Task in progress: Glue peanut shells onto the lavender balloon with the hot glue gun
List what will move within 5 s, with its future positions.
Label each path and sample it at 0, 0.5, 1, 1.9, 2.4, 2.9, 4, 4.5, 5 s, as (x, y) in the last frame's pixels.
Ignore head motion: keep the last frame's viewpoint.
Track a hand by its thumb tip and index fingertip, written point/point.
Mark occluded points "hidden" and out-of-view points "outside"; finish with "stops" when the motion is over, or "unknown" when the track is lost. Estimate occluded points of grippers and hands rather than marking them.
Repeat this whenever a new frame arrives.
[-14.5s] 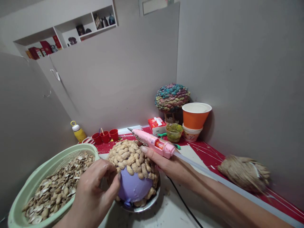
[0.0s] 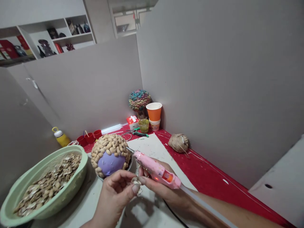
pink hot glue gun: (156, 170) (152, 171) (153, 167) (154, 153) (154, 152) hidden (157, 147) (157, 148) (154, 151)
peanut shell: (136, 182) (136, 187) (131, 191) (140, 196) (137, 202) (137, 202) (144, 210) (145, 209) (124, 199)
left hand: (139, 185)/(135, 181) (135, 189)/(135, 184) (132, 189)/(130, 186) (139, 199)/(138, 189) (136, 208)/(138, 192) (136, 206)/(138, 192) (143, 218)/(146, 197) (143, 216)/(146, 199) (122, 207)/(123, 189)
right hand: (137, 177)/(143, 177) (139, 192)/(145, 190) (139, 180)/(145, 183) (141, 161)/(143, 164) (142, 157)/(143, 159) unknown

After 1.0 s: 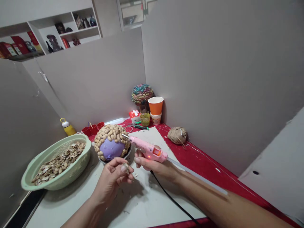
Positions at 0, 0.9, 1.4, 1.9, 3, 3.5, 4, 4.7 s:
pink hot glue gun: (147, 149) (150, 139) (150, 139) hidden (155, 137) (155, 137) (151, 138) (139, 143)
peanut shell: (127, 167) (135, 173) (132, 178) (132, 177) (138, 183) (138, 183) (120, 172) (98, 165)
left hand: (128, 165)/(127, 164) (134, 175)/(134, 169) (131, 181)/(134, 171) (131, 179)/(134, 171) (136, 188)/(141, 175) (136, 187)/(140, 176) (118, 176)/(121, 165) (97, 167)/(96, 160)
right hand: (134, 158)/(139, 162) (138, 145)/(140, 148) (139, 142)/(141, 146) unknown

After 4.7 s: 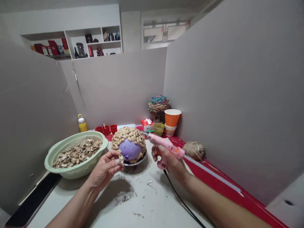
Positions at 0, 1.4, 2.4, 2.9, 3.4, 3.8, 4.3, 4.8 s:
pink hot glue gun: (164, 145) (154, 175) (154, 175) (154, 175) (154, 174) (154, 174) (154, 175) (154, 177)
peanut shell: (122, 159) (127, 165) (127, 165) (127, 165) (127, 163) (126, 162) stops
left hand: (122, 160)/(119, 155) (128, 166)/(126, 161) (129, 168)/(125, 160) (128, 167)/(124, 158) (127, 165)/(123, 157) (126, 162)/(122, 154) stops
right hand: (159, 145)/(153, 150) (147, 180)/(156, 181) (145, 179)/(153, 181) (145, 178)/(155, 181) (145, 177)/(155, 181) (145, 177)/(156, 180) (145, 179)/(156, 181) (145, 179)/(156, 182)

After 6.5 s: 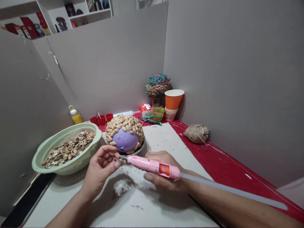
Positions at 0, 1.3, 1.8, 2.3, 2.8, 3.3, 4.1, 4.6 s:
pink hot glue gun: (153, 167) (152, 170) (152, 169) (152, 169) (151, 169) (151, 169) (161, 133) (169, 134)
peanut shell: (122, 161) (119, 156) (118, 156) (117, 155) (116, 154) (116, 154) (106, 153) (106, 191)
left hand: (120, 162)/(115, 151) (118, 159)/(112, 149) (117, 158)/(111, 149) (115, 157)/(109, 147) (114, 156)/(107, 147) (114, 156)/(108, 147) (105, 153)/(100, 146) (107, 174)/(106, 175)
right hand: (144, 175)/(157, 174) (142, 179)/(156, 177) (142, 177)/(157, 177) (143, 176)/(158, 177) (142, 177)/(156, 177) (142, 175)/(157, 178) (149, 136)/(151, 142) (154, 138)/(159, 143)

